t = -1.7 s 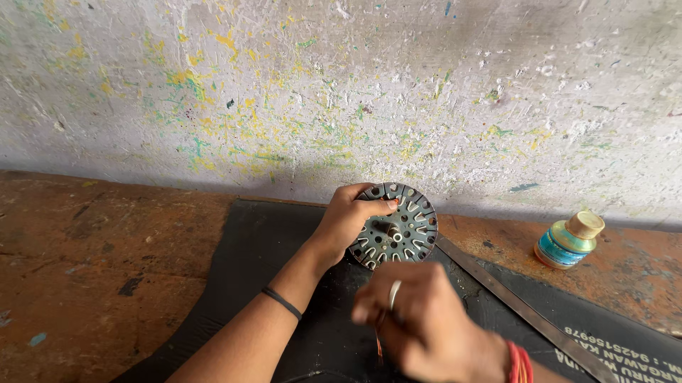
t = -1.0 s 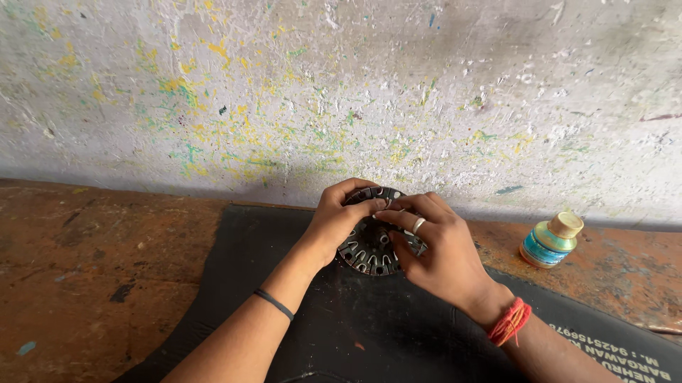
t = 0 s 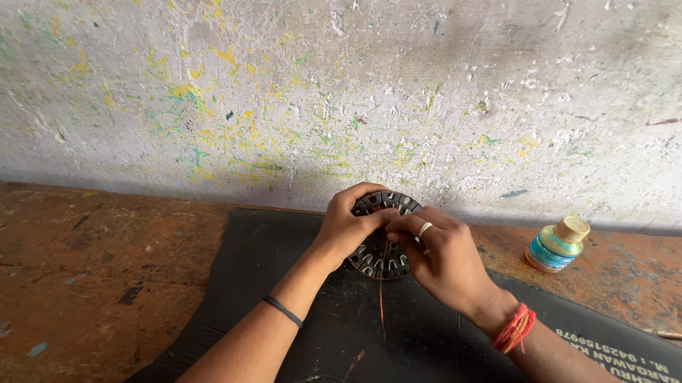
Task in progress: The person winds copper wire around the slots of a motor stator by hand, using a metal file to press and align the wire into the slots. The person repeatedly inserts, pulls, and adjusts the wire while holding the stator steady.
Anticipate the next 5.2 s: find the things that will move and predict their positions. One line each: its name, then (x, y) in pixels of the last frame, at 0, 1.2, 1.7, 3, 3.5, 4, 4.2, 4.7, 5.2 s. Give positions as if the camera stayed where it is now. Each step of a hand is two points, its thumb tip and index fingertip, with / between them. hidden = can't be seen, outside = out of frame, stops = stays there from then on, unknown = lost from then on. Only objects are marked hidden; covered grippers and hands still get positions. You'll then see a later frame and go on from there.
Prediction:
round metal motor stator: (384, 235) (388, 235) (390, 237) (405, 243) (410, 247) (412, 247) (413, 246) (399, 241) (392, 238)
thin copper wire: (382, 298) hidden (370, 289) (390, 312) (408, 312) (410, 314) (412, 314) (419, 313) (439, 319)
left hand: (395, 214)/(392, 200) (396, 218)/(389, 197) (386, 206)/(398, 199) (416, 232)/(420, 219) (424, 235)/(421, 206) (418, 229)/(435, 208) (417, 228)/(426, 209) (393, 210)/(412, 216) (384, 203)/(403, 202)
right hand: (396, 237)/(393, 228) (324, 377)/(326, 381) (403, 238)/(394, 222) (430, 203)/(432, 197) (438, 195)/(439, 194) (439, 192)/(437, 195) (443, 192)/(439, 192) (447, 201)/(439, 198) (435, 204)/(424, 201)

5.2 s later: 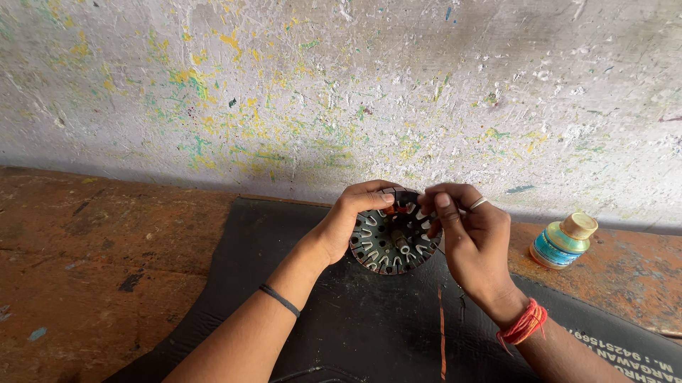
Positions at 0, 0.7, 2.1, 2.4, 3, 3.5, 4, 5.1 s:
thin copper wire: (441, 314) (437, 320) hidden (322, 306) (337, 303) (349, 291) hidden (426, 295)
left hand: (389, 196)/(408, 195) (384, 191)/(391, 205) (390, 204)/(392, 207) (385, 195)/(392, 202) (393, 194)/(397, 204) (408, 206)/(399, 214) (400, 200)/(400, 207) (410, 229)/(410, 213)
right hand: (441, 197)/(429, 194) (424, 210)/(417, 229) outside (425, 228)/(410, 206) (409, 226)/(403, 213) (406, 292)/(386, 284) (365, 379)/(361, 381) (431, 207)/(429, 197)

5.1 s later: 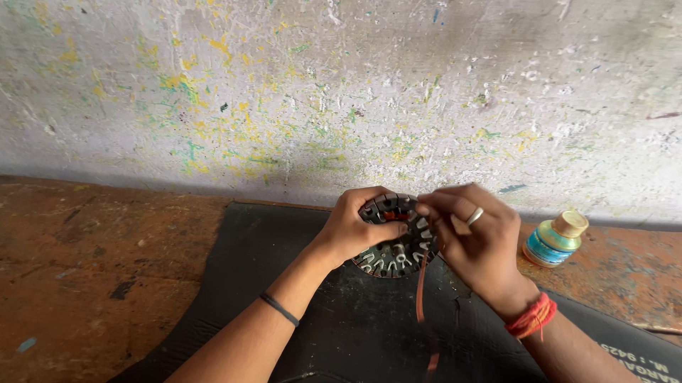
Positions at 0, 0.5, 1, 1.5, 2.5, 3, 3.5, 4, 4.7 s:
round metal motor stator: (394, 235) (406, 242) (413, 245) (396, 235) (389, 230) (393, 229) (394, 234) stops
thin copper wire: (420, 298) (442, 304) (443, 300) (410, 320) (366, 305) (346, 299) stops
left hand: (404, 232)/(404, 215) (411, 230)/(419, 221) (426, 236)/(429, 216) (389, 201)/(403, 212) (369, 194)/(385, 197) (395, 211)/(395, 195) (399, 213)/(399, 199) (403, 212)/(401, 202) (389, 196)/(400, 191)
right hand: (424, 210)/(422, 200) (428, 201)/(428, 194) (437, 196)/(432, 195) (439, 194)/(435, 197) (440, 307)/(440, 301) (416, 211)/(407, 209) (412, 210)/(413, 214) (418, 211)/(417, 216) (420, 210)/(415, 213)

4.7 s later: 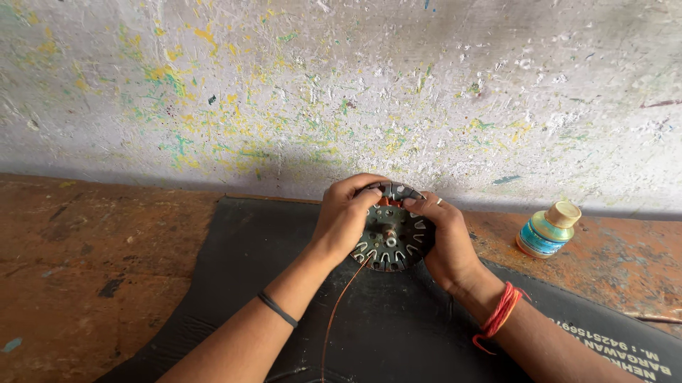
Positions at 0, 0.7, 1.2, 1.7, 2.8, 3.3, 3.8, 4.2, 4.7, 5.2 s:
round metal motor stator: (391, 227) (343, 243) (349, 250) (349, 252) (379, 227) (386, 226) (384, 227) (380, 225) (380, 226) (387, 228)
thin copper wire: (339, 298) (303, 316) (298, 319) (358, 228) (328, 299) (356, 292) (334, 264) (342, 286) (325, 284) (346, 320)
left hand: (380, 189)/(391, 184) (345, 196)/(367, 187) (360, 210)/(382, 197) (359, 209)/(376, 195) (362, 183)/(374, 187) (376, 194)/(383, 181) (374, 194)/(382, 181) (373, 190)/(382, 180) (375, 191)/(385, 181) (378, 195)/(383, 182)
right hand: (412, 203)/(408, 206) (379, 244)/(373, 205) (373, 259)/(369, 224) (381, 260)/(365, 228) (429, 199)/(426, 181) (391, 242)/(384, 242) (347, 382)/(338, 381) (394, 224)/(389, 211) (402, 229)/(391, 216) (354, 381)/outside

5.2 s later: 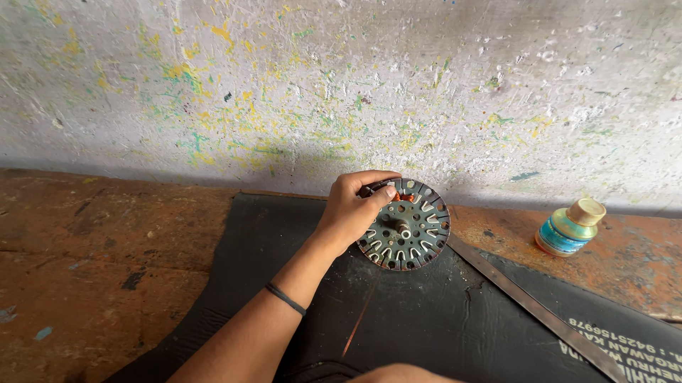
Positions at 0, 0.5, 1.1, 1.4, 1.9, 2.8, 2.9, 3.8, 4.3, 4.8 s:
round metal motor stator: (403, 224) (397, 223) (399, 226) (415, 232) (414, 231) (391, 223) stops
thin copper wire: (362, 314) (342, 281) (403, 299) (402, 300) (418, 299) (405, 297) (404, 296) (397, 297) (394, 295) (401, 302)
left hand: (394, 191)/(399, 179) (392, 189)/(399, 181) (411, 217)/(403, 187) (421, 226)/(421, 189) (402, 217)/(429, 192) (379, 176)/(401, 176) (380, 179)/(400, 173) (389, 177)/(398, 178) (373, 166)/(393, 182) (375, 170)/(396, 190)
right hand: (370, 374)/(358, 376) (420, 227)/(405, 206) (431, 242)/(424, 237) (442, 180)/(446, 173) (452, 185)/(452, 181) (430, 193)/(421, 187) (430, 191)/(421, 184) (417, 205)/(411, 196) (422, 199)/(412, 184) (421, 212)/(408, 205)

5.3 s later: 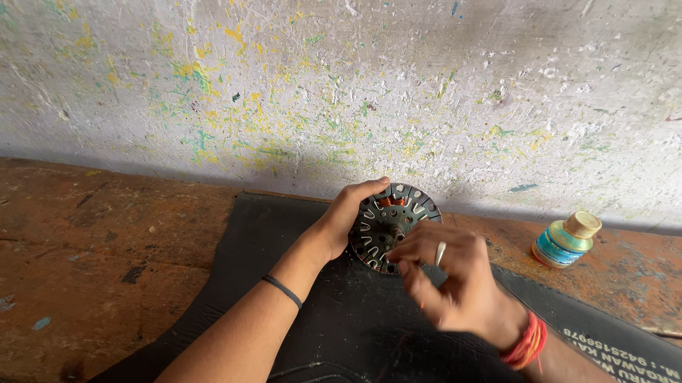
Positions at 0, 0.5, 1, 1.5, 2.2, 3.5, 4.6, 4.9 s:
round metal motor stator: (394, 228) (399, 227) (399, 227) (399, 227) (406, 229) (409, 231) (402, 232) (398, 229)
thin copper wire: (396, 202) (365, 291) (364, 294) (358, 293) (349, 305) (346, 306) (348, 305) (345, 358)
left hand: (386, 178)/(402, 199) (398, 205)/(402, 185) (405, 204)/(400, 184) (402, 201)/(391, 179) (402, 203)/(410, 189) (418, 212)/(419, 192) (402, 196)/(404, 194) (409, 203)/(401, 194)
right hand: (407, 259)/(396, 256) (354, 364)/(350, 342) outside/(333, 374) outside/(319, 371) (452, 191)/(452, 175) (430, 215)/(432, 195) (430, 225)/(423, 205) (409, 242)/(406, 236)

